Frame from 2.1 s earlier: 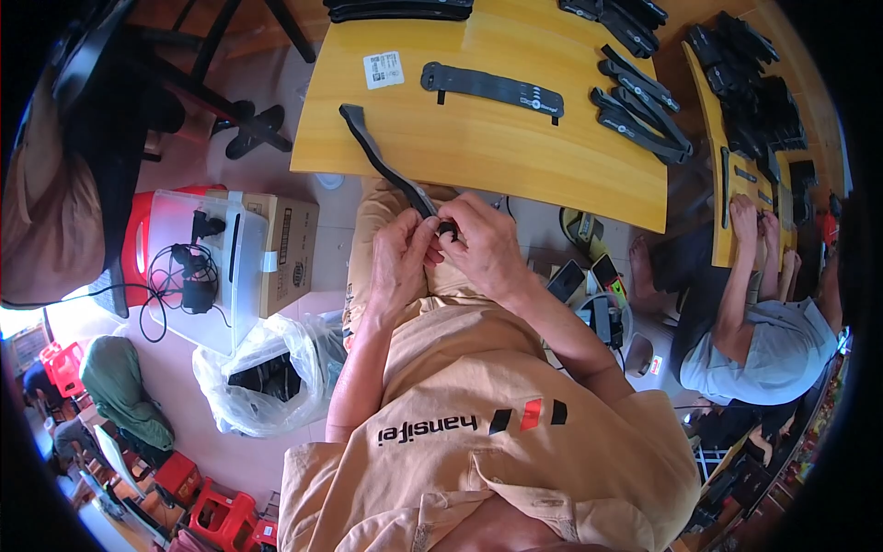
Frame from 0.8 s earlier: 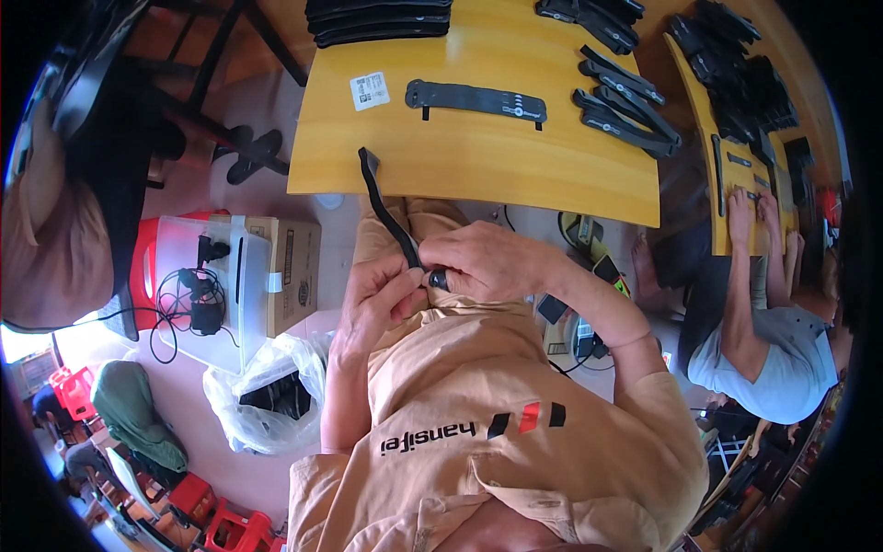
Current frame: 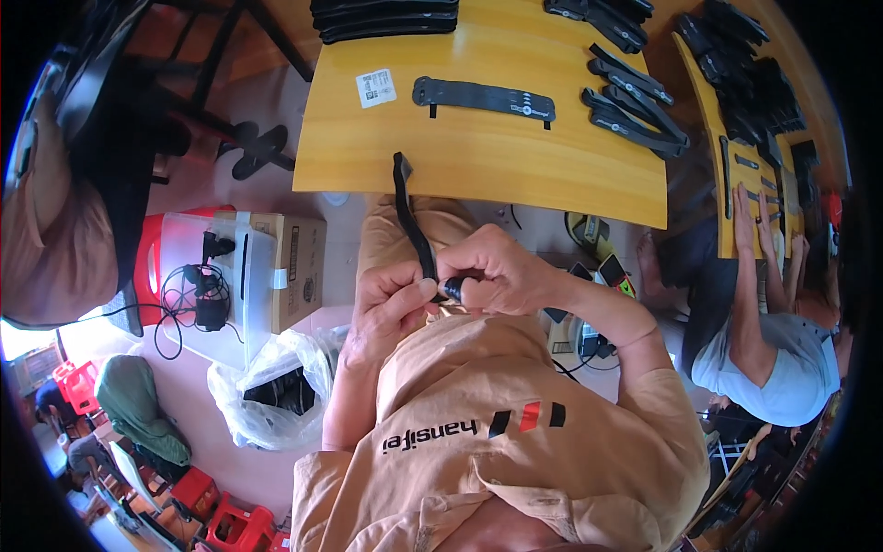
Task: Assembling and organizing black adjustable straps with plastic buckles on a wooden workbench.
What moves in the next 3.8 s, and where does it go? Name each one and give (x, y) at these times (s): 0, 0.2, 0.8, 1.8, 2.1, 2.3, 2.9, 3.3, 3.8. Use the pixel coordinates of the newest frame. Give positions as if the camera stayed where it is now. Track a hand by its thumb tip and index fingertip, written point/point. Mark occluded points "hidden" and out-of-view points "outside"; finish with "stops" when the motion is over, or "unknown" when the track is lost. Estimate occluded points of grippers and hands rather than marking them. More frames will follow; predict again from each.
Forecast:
black strap bundle: (411, 229) (424, 231) (381, 200) (375, 207) (365, 203) (367, 195) (358, 209) (390, 230) (426, 247)
left hand: (426, 278)/(432, 298) (430, 268)/(437, 293) (434, 241)/(439, 269) (414, 238)/(418, 266) (415, 233)/(414, 256) (414, 232)/(418, 256) (400, 231)/(409, 262) (406, 280)/(405, 310) (426, 303)/(425, 337)
right hand: (462, 289)/(460, 291) (463, 277)/(463, 289) (475, 254)/(449, 238) (443, 251)/(435, 234) (435, 245)/(429, 230) (431, 246)/(425, 229) (433, 238)/(418, 225) (438, 295)/(432, 287) (464, 319)/(462, 329)

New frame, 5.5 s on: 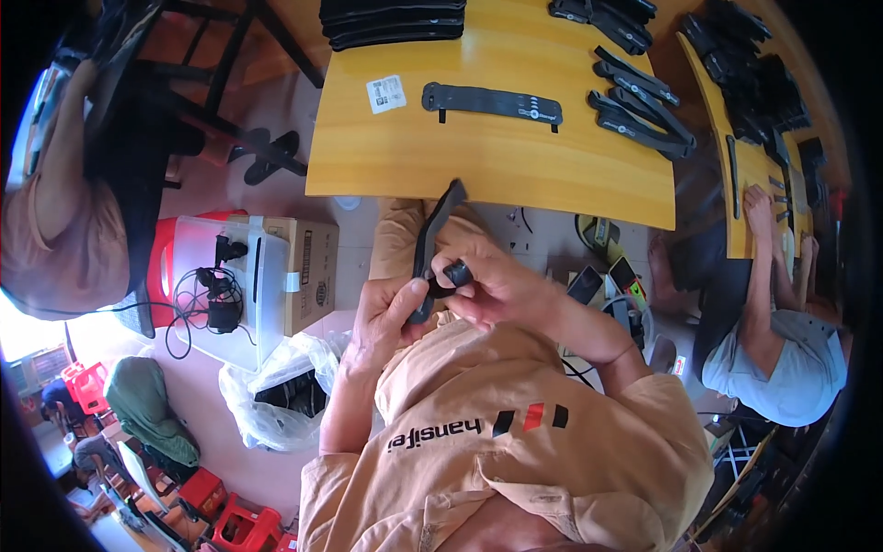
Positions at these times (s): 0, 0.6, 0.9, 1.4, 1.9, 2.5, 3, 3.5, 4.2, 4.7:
black strap bundle: (425, 248) (332, 325) (306, 197) (362, 141) stops
black strap with white logo: hidden (676, 232) (552, 261) (541, 253) (516, 222) (496, 134) (491, 126) stops
left hand: (417, 276)/(423, 314) (307, 364)/(312, 382) (304, 241)/(337, 258) (357, 197)/(385, 223) (488, 240)/(492, 233) (437, 126)/(436, 124) (429, 120)/(425, 111) (422, 119)/(420, 109) stops
right hand: (447, 273)/(455, 301) (716, 206)/(697, 222) (612, 280)/(606, 283) (619, 246)/(592, 233) (581, 210)/(571, 190) (566, 151)/(562, 139) stops

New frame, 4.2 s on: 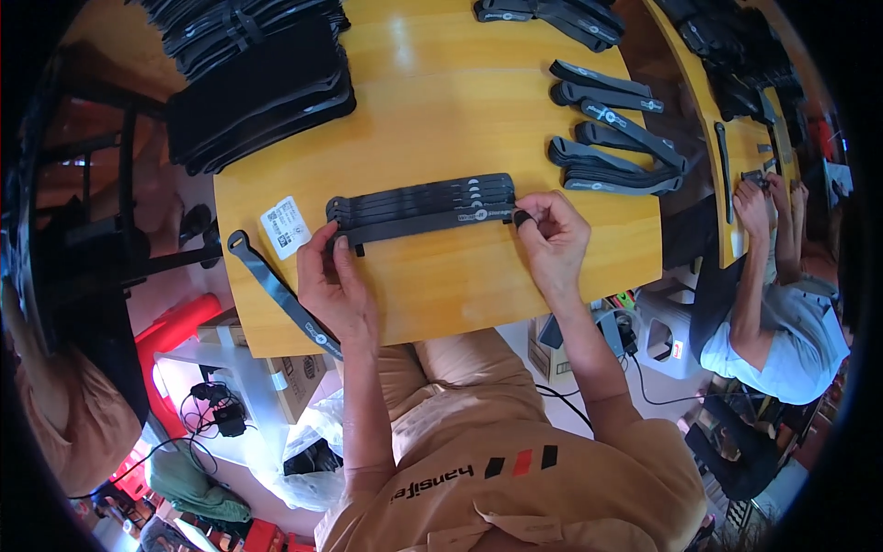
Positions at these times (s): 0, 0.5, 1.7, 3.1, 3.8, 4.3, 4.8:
left hand: (340, 243)/(333, 227) (339, 240)/(333, 225) (335, 240)/(329, 226) (337, 236)/(332, 222) (339, 227)/(336, 216) (335, 220)/(326, 211) (350, 223)/(338, 207)
right hand: (522, 215)/(521, 204) (520, 218)/(521, 205) (516, 214)/(516, 204) (518, 215)/(518, 206) (515, 203)/(516, 197) (512, 197)/(514, 191) (509, 194)/(514, 186)

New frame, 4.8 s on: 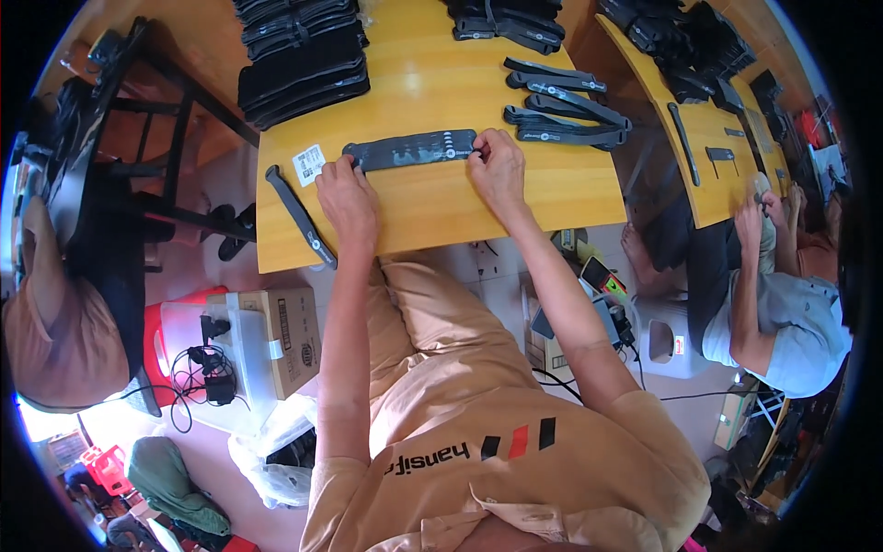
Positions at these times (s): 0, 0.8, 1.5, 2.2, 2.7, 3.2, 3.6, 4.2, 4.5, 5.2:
black strap bundle: (299, 217) (299, 217) (299, 217) (300, 219) (309, 270) (312, 276) (305, 276) (326, 272) (326, 270) (330, 280)
black strap with white logo: (414, 156) (394, 163) stops
left hand: (358, 170)/(350, 157) (460, 185)/(438, 144) (378, 162)/(333, 141) (347, 295)/(363, 286) (344, 286)/(358, 279) (363, 289)/(364, 285) (372, 291)/(366, 289) (394, 294)/(398, 315) (390, 290)/(401, 313) (370, 305)/(382, 334)
right hand: (479, 153)/(482, 146) (471, 158)/(461, 129) (455, 169)/(456, 128) (346, 263)/(326, 227) (381, 293)/(365, 272) (410, 302)/(388, 293) (404, 311)/(390, 299) (405, 302)/(397, 289) (407, 298)/(399, 285) (392, 313)/(399, 300)

